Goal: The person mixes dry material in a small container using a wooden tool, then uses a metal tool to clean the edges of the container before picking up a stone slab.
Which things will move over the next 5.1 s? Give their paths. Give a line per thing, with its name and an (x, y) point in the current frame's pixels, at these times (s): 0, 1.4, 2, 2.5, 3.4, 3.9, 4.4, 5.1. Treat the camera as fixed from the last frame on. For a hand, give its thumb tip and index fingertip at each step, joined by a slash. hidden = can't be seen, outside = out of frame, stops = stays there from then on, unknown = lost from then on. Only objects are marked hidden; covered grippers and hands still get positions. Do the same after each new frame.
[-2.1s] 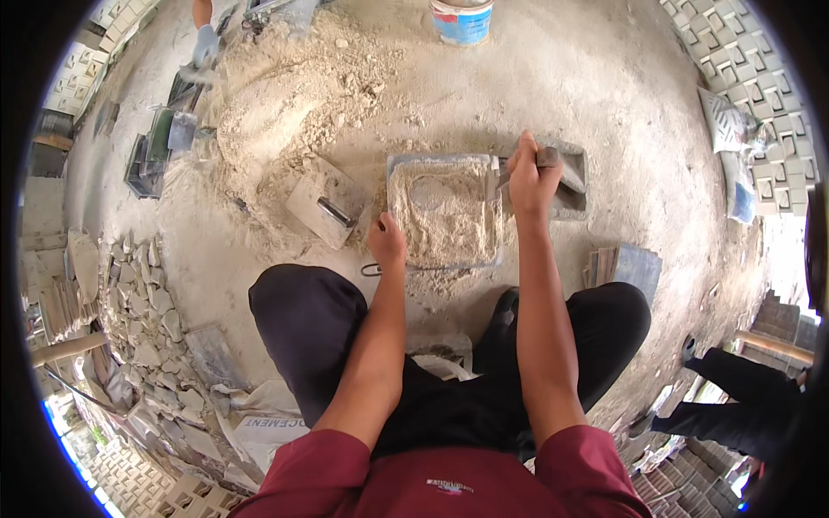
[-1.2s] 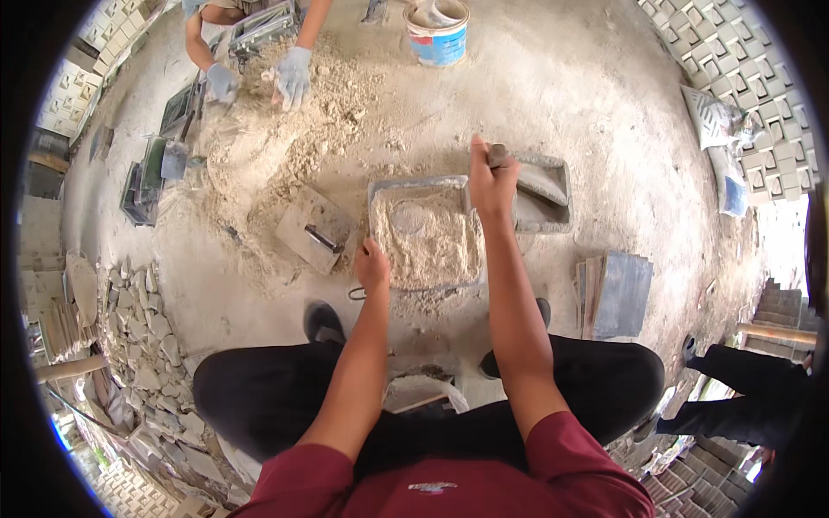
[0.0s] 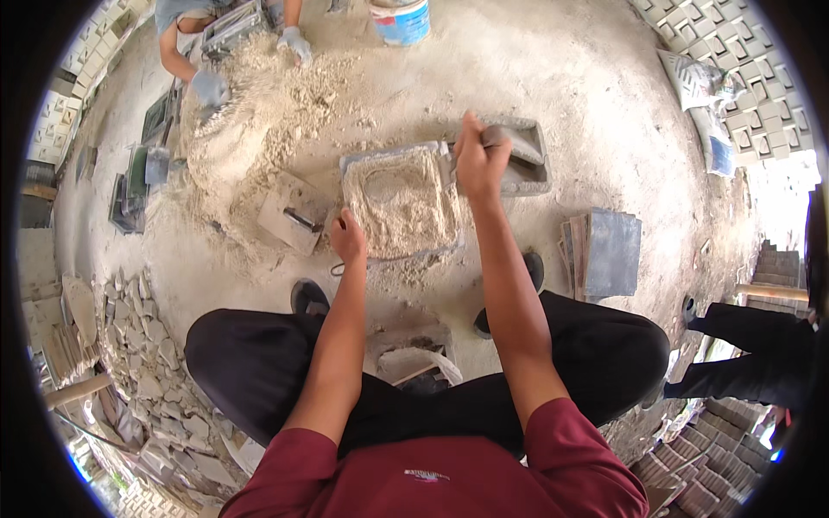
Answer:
T-shaped metal tamping tool: (469, 150) (458, 209) (459, 213) (457, 207) (454, 154) (441, 144) (444, 137) (454, 141)
right hand: (468, 119)/(469, 151) (473, 169)/(469, 203) (469, 171)/(466, 204) (464, 167)/(461, 198) (456, 115)/(459, 149) (460, 103)/(455, 137) (454, 99)/(458, 135) (458, 110)/(464, 138)

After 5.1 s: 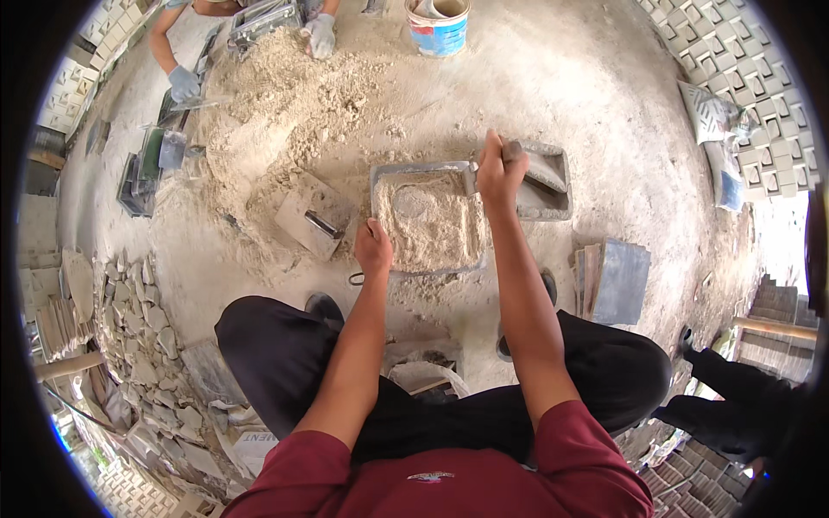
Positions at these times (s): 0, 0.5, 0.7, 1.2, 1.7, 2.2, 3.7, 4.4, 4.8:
T-shaped metal tamping tool: (487, 166) (474, 182) (476, 187) (461, 178) (461, 184) (456, 182) (440, 214) (427, 220) (444, 220)
right hand: (493, 135)/(497, 164) (488, 144)/(486, 175) (487, 151)/(484, 185) (457, 157)/(462, 187) (466, 142)/(469, 172) (450, 142)/(456, 173) (464, 159)/(452, 199) (455, 183)/(450, 218) (477, 182)/(473, 219)

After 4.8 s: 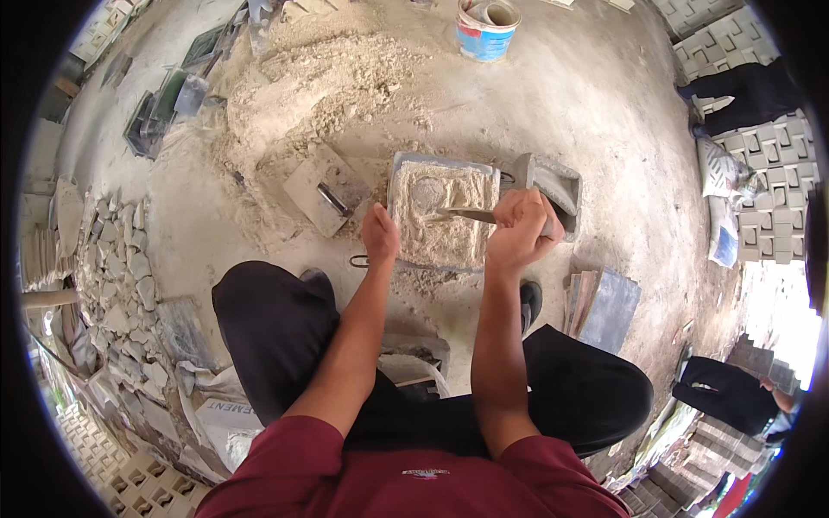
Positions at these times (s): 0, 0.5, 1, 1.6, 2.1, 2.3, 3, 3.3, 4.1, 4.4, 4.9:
T-shaped metal tamping tool: (482, 216) (480, 205) (482, 203) (480, 204) (468, 220) (469, 212) (446, 212) (451, 203) (474, 223) (479, 231) (462, 223)
right hand: (521, 188)/(510, 222) (523, 177)/(513, 202) (511, 169)/(507, 199) (516, 175)/(507, 200) (508, 193)/(487, 218) (512, 188)/(489, 212) (487, 171)/(472, 207) (488, 161)/(477, 189) (514, 195)/(493, 219) (524, 204)/(502, 227) (504, 202)/(485, 225)

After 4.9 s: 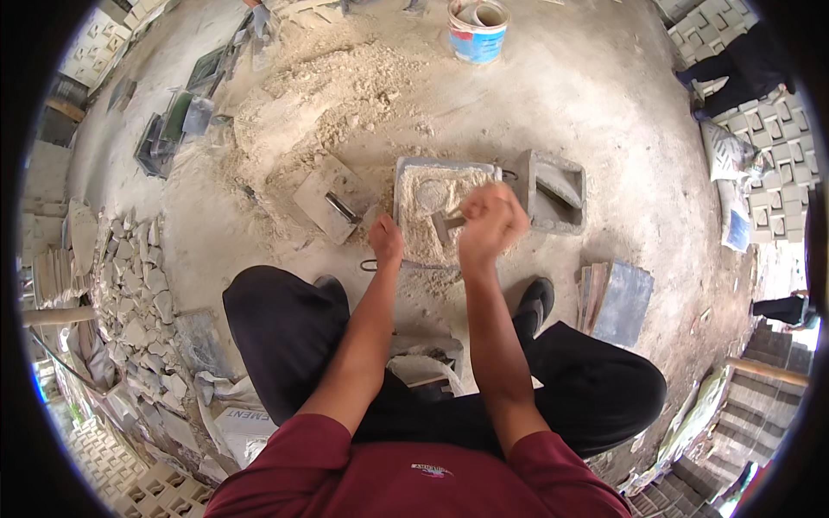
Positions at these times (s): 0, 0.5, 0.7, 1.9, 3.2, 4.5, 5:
T-shaped metal tamping tool: (459, 221) (461, 222) (464, 226) (467, 242) (437, 238) (436, 257) (429, 256)
left hand: (386, 217)/(390, 230) (387, 216)/(391, 229) (387, 216)/(391, 229) (388, 213)/(389, 226) (368, 220)/(397, 215) (353, 232)/(389, 227) (358, 231)/(393, 227)
right hand: (498, 199)/(481, 223) (508, 198)/(489, 216) (501, 196)/(484, 215) (486, 220)/(483, 248) (442, 209)/(443, 237) (453, 234)/(450, 260) (452, 225)/(449, 256)

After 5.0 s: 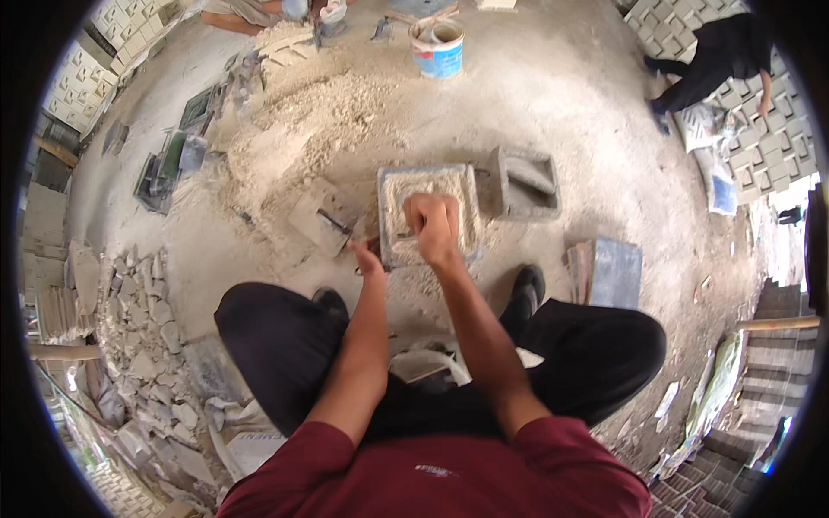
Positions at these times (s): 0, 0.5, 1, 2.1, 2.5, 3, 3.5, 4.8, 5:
T-shaped metal tamping tool: (409, 234) (422, 233) (438, 228) (453, 228) (463, 226) (463, 224) (422, 236) (413, 232) (422, 234)
left hand: (351, 242)/(383, 235) (370, 221)/(382, 235) (364, 220)/(380, 237) (363, 220)/(380, 243) (365, 220)/(381, 239) (366, 220)/(382, 242) (358, 225)/(374, 235) (361, 241)/(377, 236) (362, 236)/(378, 234)
right hand: (425, 204)/(427, 233) (435, 199)/(442, 225) (454, 200)/(458, 228) (472, 200)/(475, 231) (490, 200)/(488, 228) (484, 191)/(485, 219) (434, 200)/(439, 226) (437, 204)/(441, 233) (445, 199)/(447, 230)

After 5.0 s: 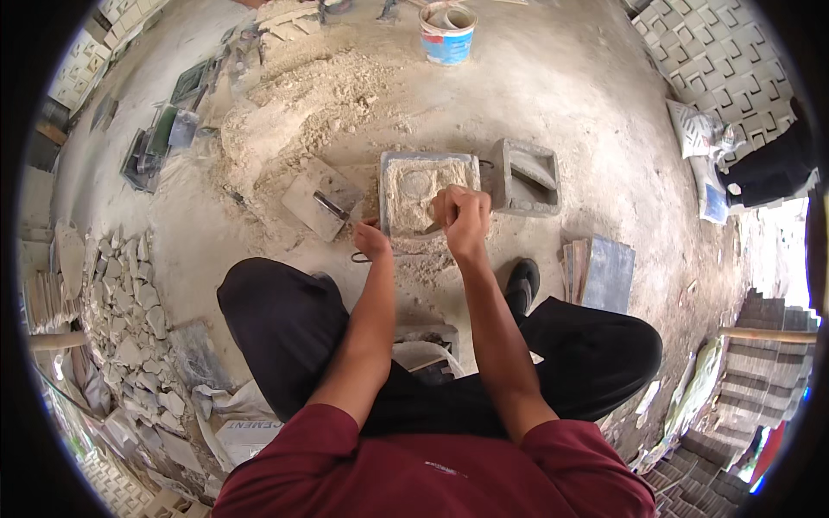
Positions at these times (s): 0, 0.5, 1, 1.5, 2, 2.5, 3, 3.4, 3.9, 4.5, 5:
T-shaped metal tamping tool: (434, 227) (442, 232) (432, 232) (430, 232) (435, 187) (414, 204) (410, 196) (415, 171) (411, 172) (408, 171) (416, 174)
left hand: (361, 221)/(377, 220) (365, 217)/(379, 219) (358, 223)/(373, 219) (349, 233)/(365, 225) (358, 223)/(380, 216) (357, 228)/(376, 222) (360, 225)/(378, 223) (366, 219)/(380, 228) (372, 217)/(383, 228) (366, 221)/(377, 232) (365, 221)/(379, 226)
right hand: (460, 193)/(459, 224) (471, 196)/(464, 227) (456, 208)/(450, 236) (436, 201)/(432, 232) (496, 147)/(463, 168) (447, 169)/(439, 195) (422, 160)/(421, 188) (432, 119)/(430, 163) (427, 130)/(421, 161) (432, 129)/(427, 162) (443, 144)/(435, 177)

